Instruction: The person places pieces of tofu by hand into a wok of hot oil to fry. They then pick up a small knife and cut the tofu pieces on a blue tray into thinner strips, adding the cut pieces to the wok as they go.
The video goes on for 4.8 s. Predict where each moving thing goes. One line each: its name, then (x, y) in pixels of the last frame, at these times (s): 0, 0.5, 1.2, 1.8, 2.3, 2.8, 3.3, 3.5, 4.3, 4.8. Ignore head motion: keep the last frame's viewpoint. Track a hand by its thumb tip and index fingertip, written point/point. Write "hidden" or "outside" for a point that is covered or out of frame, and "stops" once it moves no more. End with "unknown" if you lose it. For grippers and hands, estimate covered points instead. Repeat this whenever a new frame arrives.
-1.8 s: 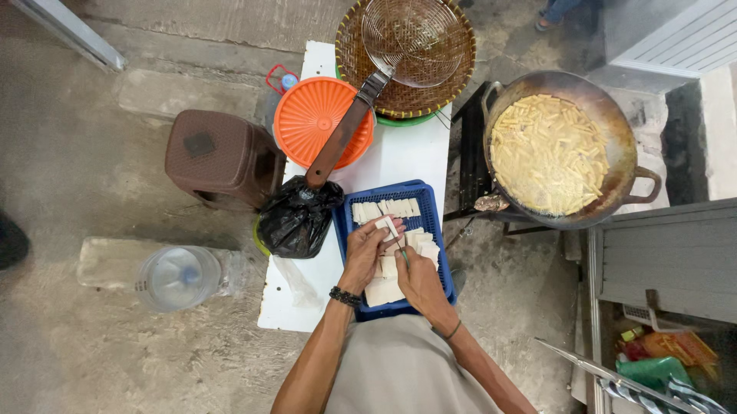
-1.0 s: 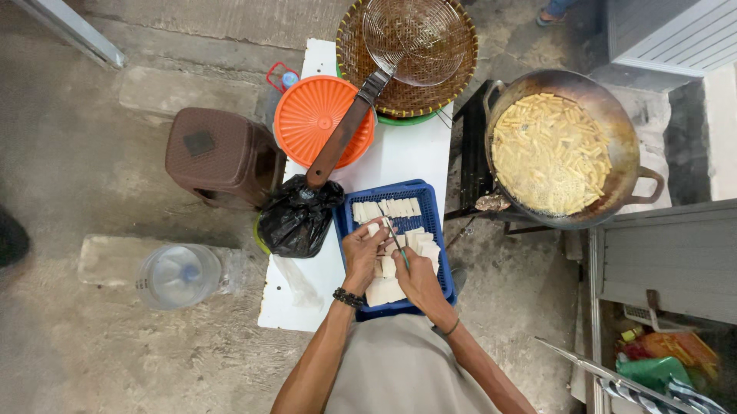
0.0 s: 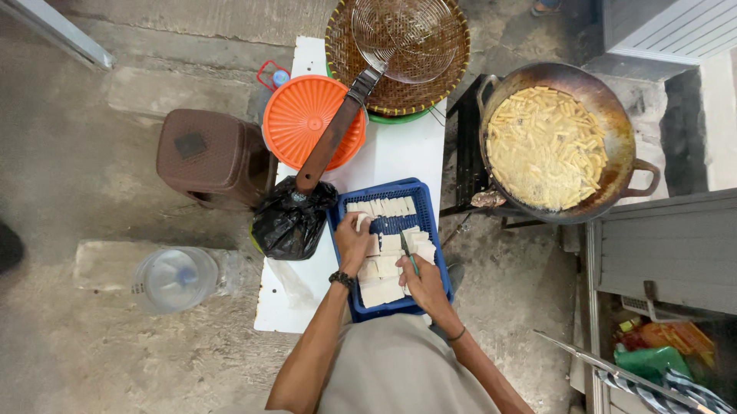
small green-handled knife: (409, 254) (397, 250) (401, 248) (400, 245) (431, 249) (412, 251) (405, 244) (403, 240) (462, 255) (454, 266)
white tofu piece: hidden (382, 228) (377, 228) (380, 229) (399, 206) hidden hidden hidden hidden hidden
left hand: (369, 217)/(364, 212) (381, 230)/(386, 217) (383, 232)/(381, 220) (381, 231)/(383, 223) (404, 205)/(404, 200) (393, 226)/(393, 216) (396, 230)/(397, 219) (392, 228)/(396, 217) (419, 256)/(417, 233) (419, 265)/(424, 253)
right hand: (403, 258)/(399, 265) (392, 253)/(395, 260) (396, 253)/(394, 262) (397, 250)/(388, 264) (426, 253)/(416, 261) (408, 253)/(405, 260) (402, 250)/(402, 258) (407, 249)/(394, 262) (458, 262)/(446, 267) (450, 270)/(439, 275)

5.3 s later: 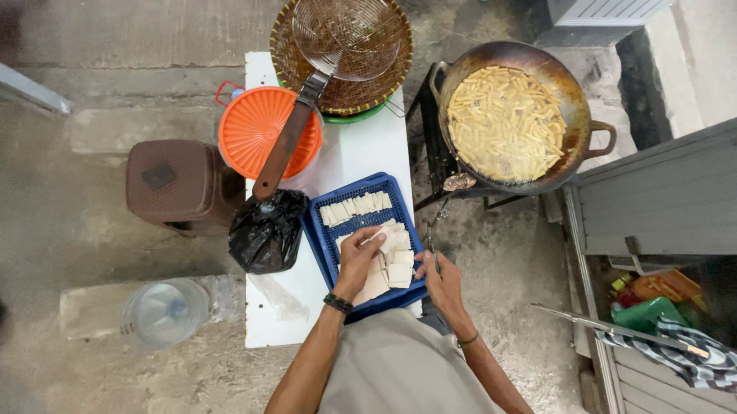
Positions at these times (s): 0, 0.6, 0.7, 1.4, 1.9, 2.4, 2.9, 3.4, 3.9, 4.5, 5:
small green-handled knife: (433, 251) (385, 254) (383, 254) (390, 245) (381, 245) (405, 246) (389, 249) (380, 241) (388, 242) (382, 238) (397, 247)
white tofu piece: (375, 239) (363, 234) (363, 235) (362, 234) (362, 235) (360, 208) hidden hidden hidden hidden hidden
white tofu piece: hidden hidden hidden hidden hidden hidden (360, 226) (364, 229) (363, 229) (359, 227) (349, 215)
left hand: (382, 237)/(383, 231) (365, 233)/(370, 218) (365, 233)/(369, 218) (369, 233)/(369, 220) (368, 235)/(371, 222) (365, 207)/(361, 200) (360, 226)/(364, 213) (365, 229)/(372, 215) (368, 229)/(367, 215) (363, 226)/(363, 215) (356, 211)/(351, 209)
right hand: (427, 253)/(418, 259) (380, 257)/(384, 260) (379, 257)/(383, 261) (387, 252)/(380, 262) (381, 255)/(376, 268) (401, 249)/(394, 258) (382, 252)/(384, 257) (379, 250)/(384, 256) (384, 248)/(380, 258) (382, 244)/(375, 259) (392, 250)/(389, 262)

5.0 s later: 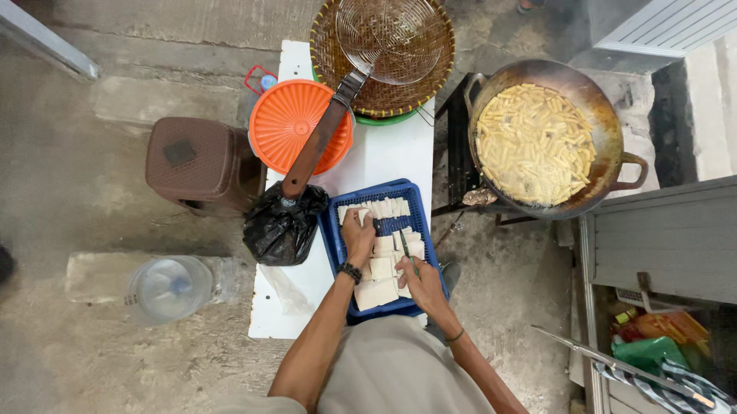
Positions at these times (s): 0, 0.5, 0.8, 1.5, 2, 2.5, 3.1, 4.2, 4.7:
small green-handled knife: (409, 254) (396, 250) (394, 247) (393, 246) (404, 251) (401, 256) (390, 247) (462, 256) (453, 264)
white tofu piece: hidden (382, 230) (385, 232) (376, 233) (358, 213) hidden hidden hidden hidden
left hand: (371, 213)/(366, 209) (381, 232)/(387, 220) (382, 235)/(390, 224) (382, 235)/(383, 225) (365, 213)/(363, 207) (374, 230)/(372, 218) (380, 234)/(381, 222) (412, 283)/(416, 258) (407, 294)/(419, 276)
right hand: (404, 258)/(398, 269) (391, 256)/(394, 261) (392, 254)/(391, 261) (391, 255)/(388, 265) (398, 254)/(392, 266) (397, 259)/(392, 266) (387, 254)/(387, 264) (456, 266)/(443, 270) (447, 272)/(436, 277)

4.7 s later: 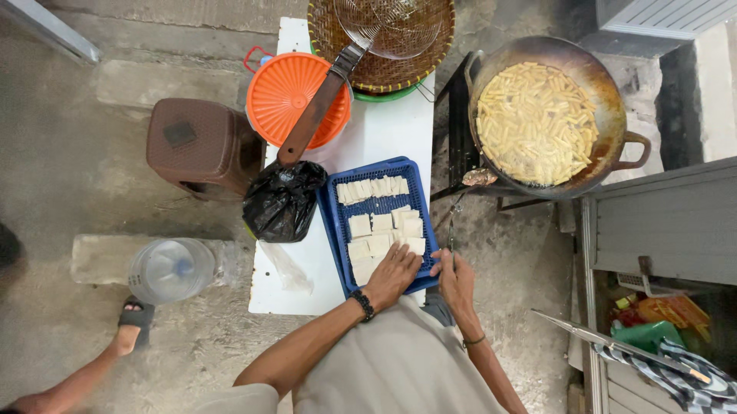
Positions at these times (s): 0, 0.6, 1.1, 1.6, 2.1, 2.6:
small green-handled knife: (451, 244) (418, 240) (393, 239) (388, 233) (389, 234) (401, 235)
white tofu piece: hidden (384, 228) (373, 219) (375, 220) (368, 221) (363, 212)
left hand: (406, 274)/(418, 256) (384, 225)/(384, 221) (374, 218)/(379, 201) (378, 220)/(383, 207) (377, 220)/(377, 207) (369, 211)/(368, 201)
right hand: (446, 251)/(435, 257) (413, 244)/(407, 247) (388, 242)/(391, 249) (387, 241)/(383, 250) (388, 242)/(389, 249) (392, 234)/(387, 244)

